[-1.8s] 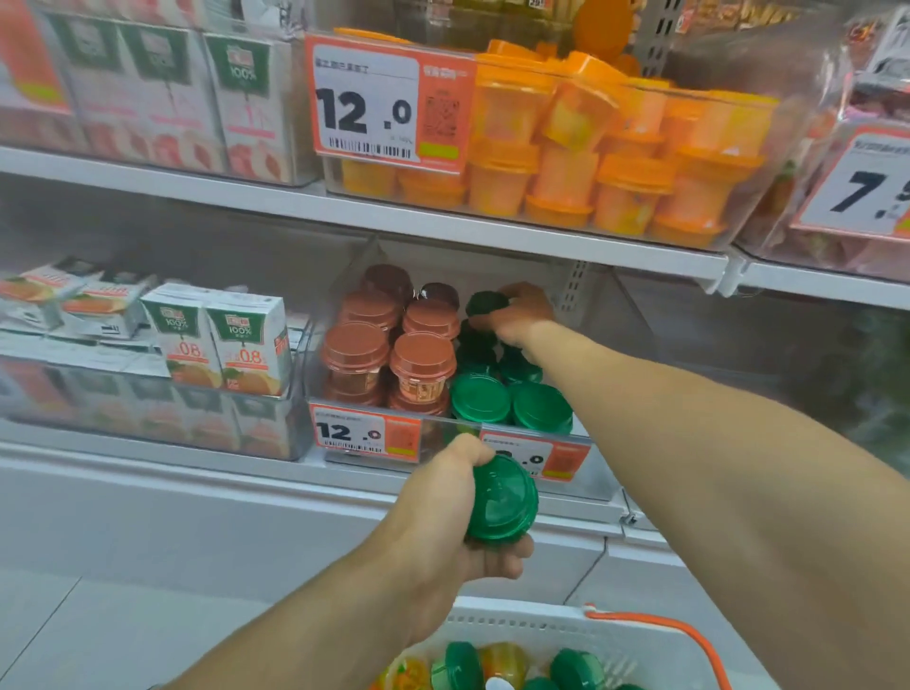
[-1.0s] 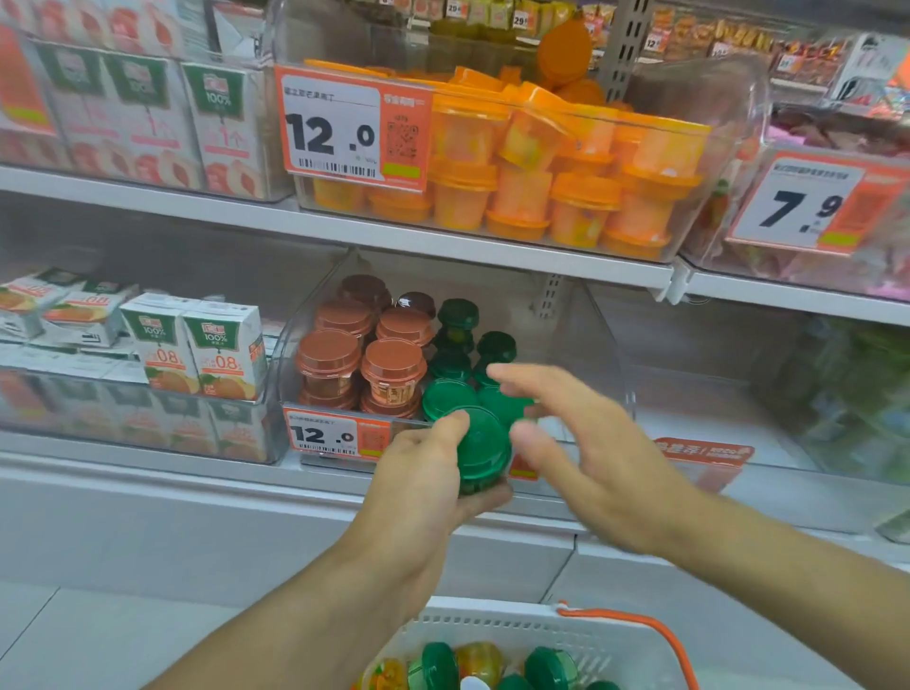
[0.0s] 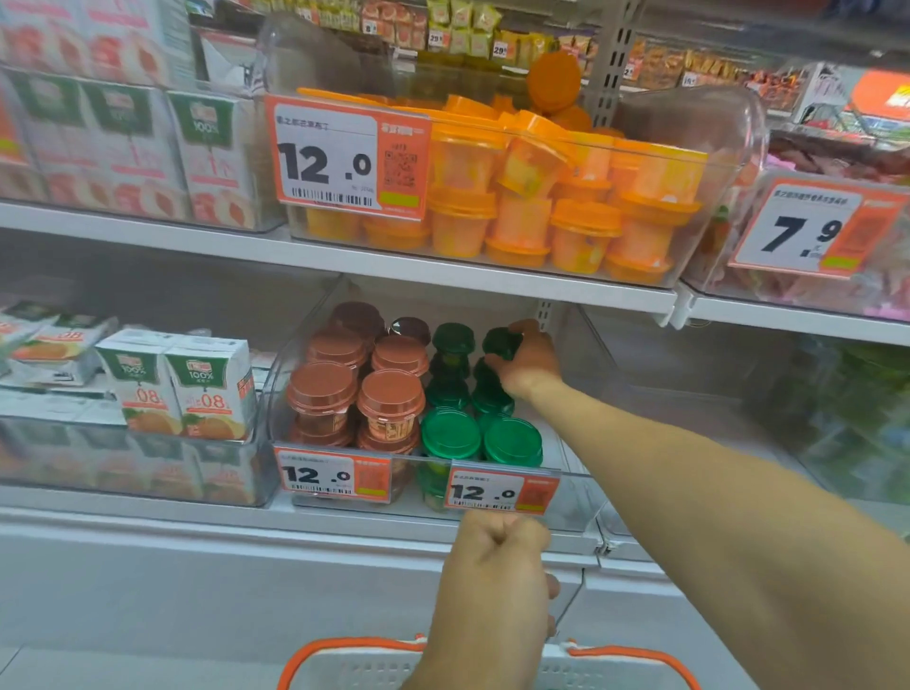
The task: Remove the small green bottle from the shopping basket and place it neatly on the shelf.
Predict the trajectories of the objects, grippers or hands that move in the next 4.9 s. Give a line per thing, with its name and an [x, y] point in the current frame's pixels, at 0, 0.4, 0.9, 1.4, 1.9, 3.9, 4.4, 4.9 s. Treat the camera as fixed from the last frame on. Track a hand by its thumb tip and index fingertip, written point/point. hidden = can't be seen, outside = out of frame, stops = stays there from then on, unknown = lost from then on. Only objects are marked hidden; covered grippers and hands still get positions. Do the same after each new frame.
small green-lidded cup: hidden hidden hidden outside outside [470, 363] [454, 377] [447, 371]
small green-lidded cup: hidden hidden hidden outside outside hidden hidden [502, 505]
left hand: [528, 527]/[537, 532] [539, 526]/[546, 524] [558, 577]/[569, 592] outside outside unknown
right hand: [488, 354]/[508, 332] [484, 352]/[502, 333] [541, 390]/[531, 393] outside outside [439, 380]/[466, 378] [416, 379]/[459, 355] [489, 494]/[466, 449]

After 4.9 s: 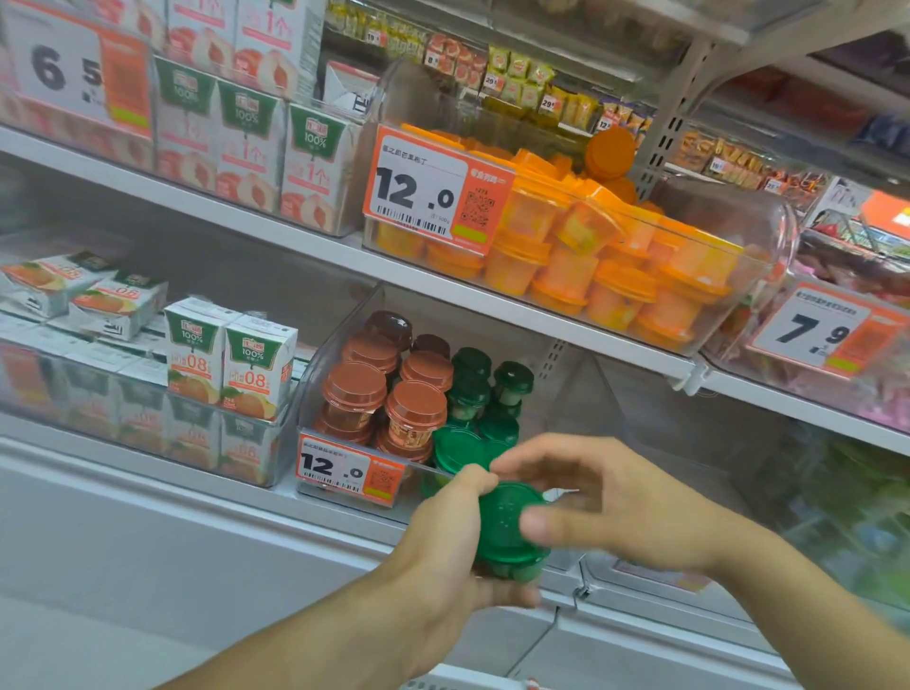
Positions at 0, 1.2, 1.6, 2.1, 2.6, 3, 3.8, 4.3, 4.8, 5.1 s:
small green-lidded cup: [510, 531] [508, 411] stops
small green-lidded cup: outside outside outside outside outside outside outside [700, 625] [564, 559] [535, 416]
small green-lidded cup: outside outside outside outside outside outside outside [559, 625] [489, 528] [480, 529]
left hand: [504, 480]/[539, 499] [514, 499]/[540, 559] [567, 620]/[571, 648] outside outside outside outside [549, 561]/[587, 644] [491, 474]/[547, 517] [477, 468]/[499, 523]
right hand: [514, 517]/[493, 471] [495, 403]/[524, 401] [589, 490]/[595, 487] outside outside outside outside [712, 606]/[657, 577] [553, 555]/[577, 534] [534, 403]/[561, 397]

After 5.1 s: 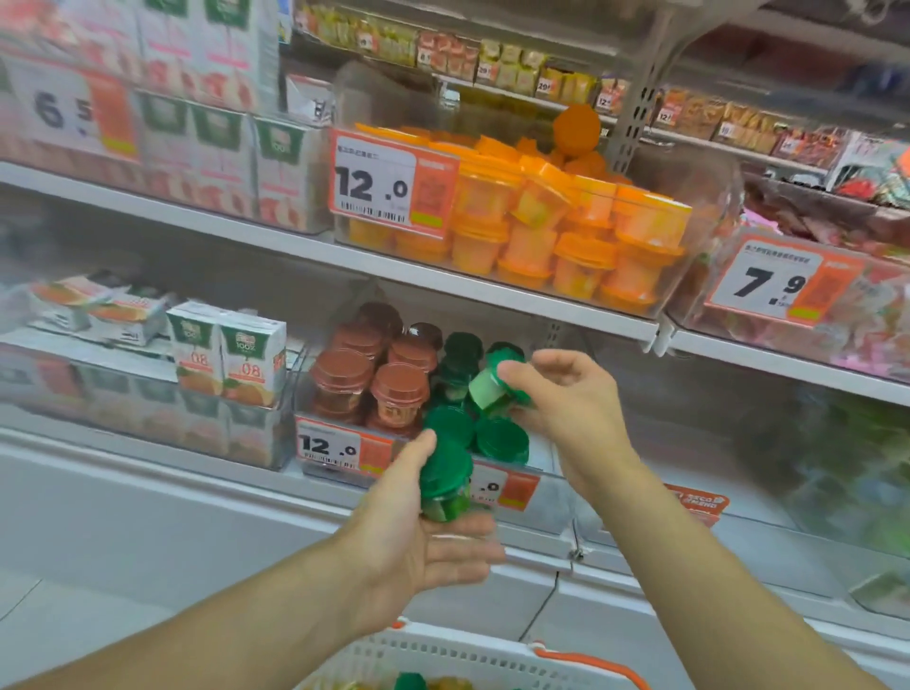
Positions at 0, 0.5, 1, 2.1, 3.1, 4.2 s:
small green-lidded cup: [499, 381] [451, 389] stops
small green-lidded cup: [445, 482] [452, 476] [452, 475] [501, 393] [497, 407] [502, 408]
left hand: [441, 429]/[471, 481] [442, 426]/[477, 489] [438, 423]/[480, 486] [460, 435]/[483, 492] [473, 467]/[496, 529] outside
right hand: [496, 369]/[526, 362] [435, 372]/[468, 376] [430, 372]/[457, 382] [484, 418]/[512, 371] [499, 400]/[508, 404] outside

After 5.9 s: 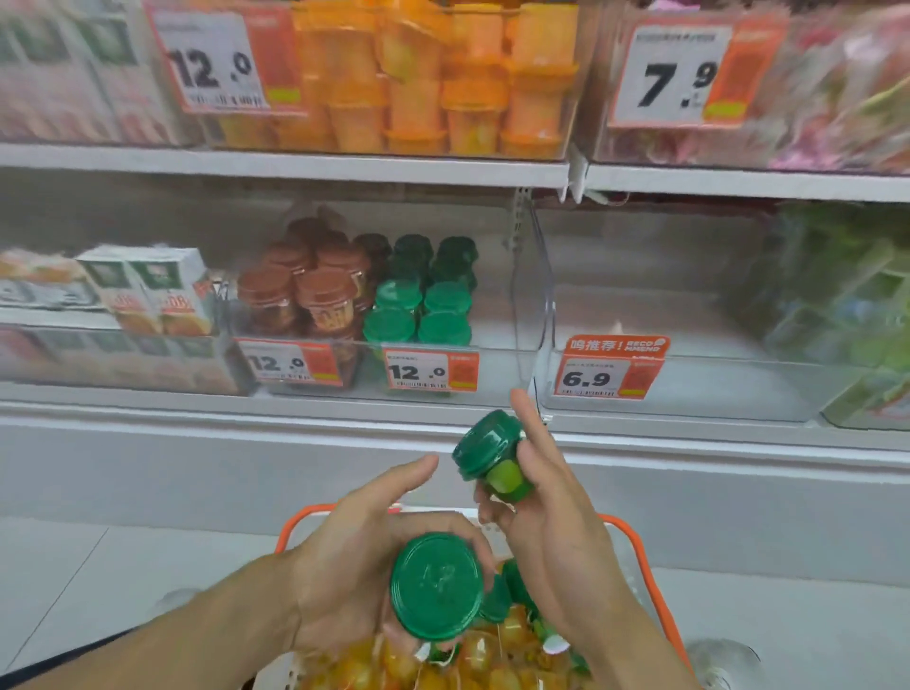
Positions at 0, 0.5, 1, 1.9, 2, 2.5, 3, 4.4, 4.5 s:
small green-lidded cup: [493, 455] [428, 375] [420, 359] [430, 277] [423, 259] [411, 216] stops
small green-lidded cup: [437, 585] [396, 455] [367, 422] [368, 372] [366, 373] [353, 376] [341, 359] [456, 218] [456, 218]
left hand: [444, 471]/[486, 552] [404, 373]/[471, 409] [395, 338]/[436, 354] [357, 327]/[403, 355] [352, 325]/[398, 354] [343, 324]/[388, 357] [326, 307]/[368, 328] [395, 365]/[396, 365] [398, 368]/[399, 367]
right hand: [519, 444]/[509, 388] [424, 389]/[429, 334] [400, 383]/[401, 328] [402, 279]/[436, 255] [398, 258]/[429, 234] [387, 212]/[424, 198] [400, 217]/[404, 218] [449, 230]/[458, 212] [448, 231]/[457, 211]

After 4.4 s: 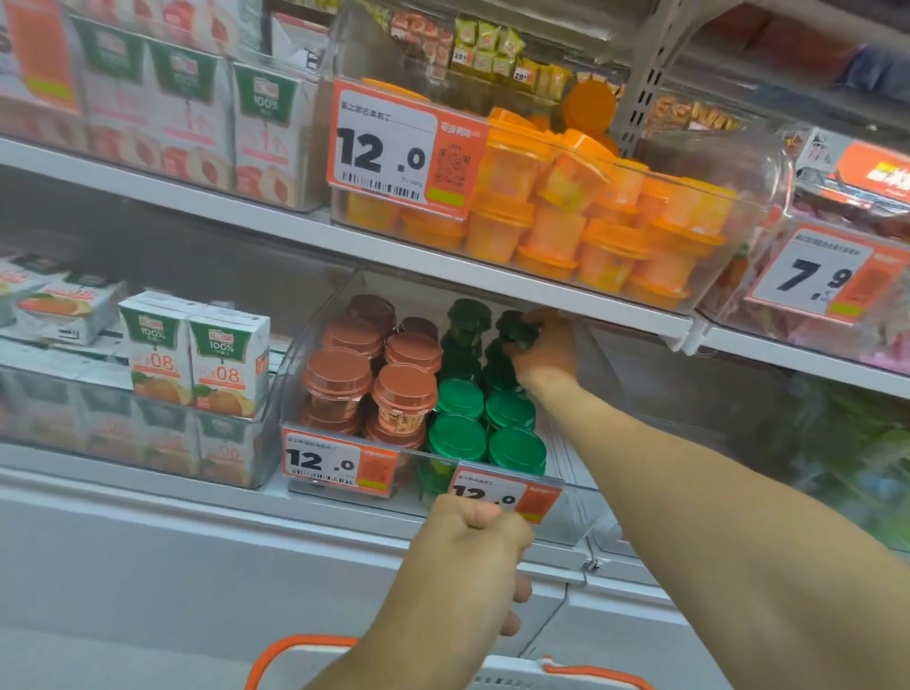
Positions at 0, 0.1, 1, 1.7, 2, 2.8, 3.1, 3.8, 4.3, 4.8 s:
small green-lidded cup: hidden hidden hidden outside outside outside [649, 460] [566, 469] [558, 492] [558, 493]
small green-lidded cup: hidden hidden outside outside outside outside outside [517, 686] [508, 673] [548, 610]
left hand: [512, 519]/[509, 517] [514, 522]/[511, 520] outside outside outside outside outside outside/[538, 673] outside/[533, 664] [529, 616]/[565, 589]
right hand: [508, 342]/[519, 325] [506, 342]/[518, 324] [595, 594]/[600, 643] outside outside [598, 671]/outside [640, 460]/[640, 415] [558, 487]/[550, 447] [566, 473]/[566, 461] [594, 677]/[549, 579]

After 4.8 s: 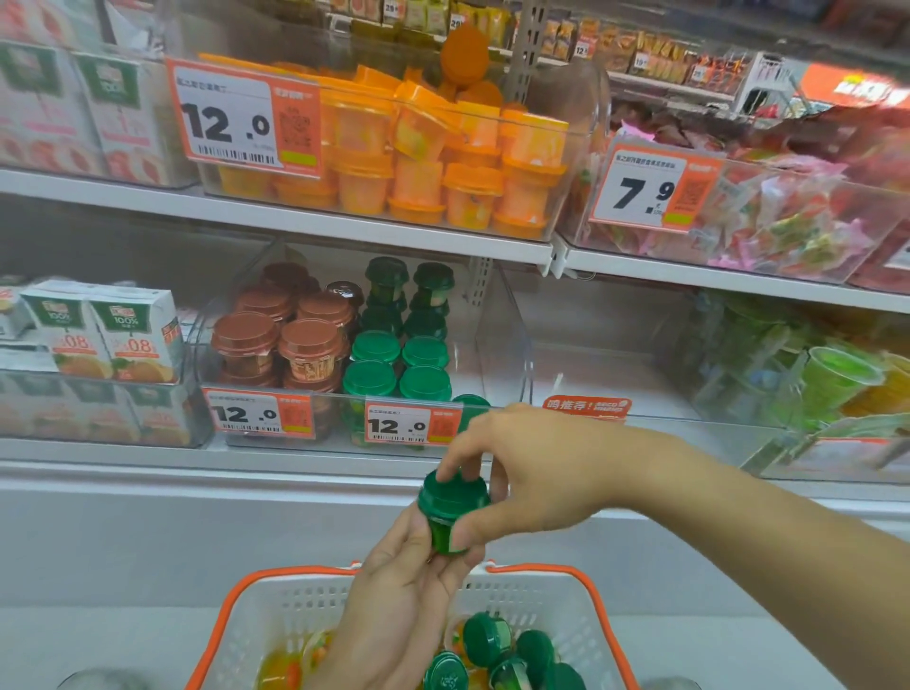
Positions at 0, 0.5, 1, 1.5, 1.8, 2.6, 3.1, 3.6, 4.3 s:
small green-lidded cup: [452, 509] [444, 397] [470, 355] [469, 380] [470, 380] [463, 377] stops
small green-lidded cup: [566, 689] [566, 689] [566, 689] [566, 689] [566, 689] [566, 689] outside outside [598, 556]
small green-lidded cup: [445, 674] [445, 674] [445, 674] [445, 674] [445, 674] [445, 674] [453, 669] outside [518, 659]
left hand: [425, 511]/[455, 487] [402, 435]/[423, 403] [441, 448]/[441, 373] [429, 452]/[441, 381] [426, 455]/[438, 384] [470, 463]/[487, 450] outside/[456, 662] outside/[454, 654] [515, 642]/[516, 639]
right hand: [446, 536]/[428, 476] [447, 412]/[430, 363] [487, 357]/[459, 335] [460, 391]/[469, 364] [477, 369]/[476, 371] [560, 466]/[550, 463] outside/[558, 661] outside/[561, 674] [586, 538]/[566, 530]

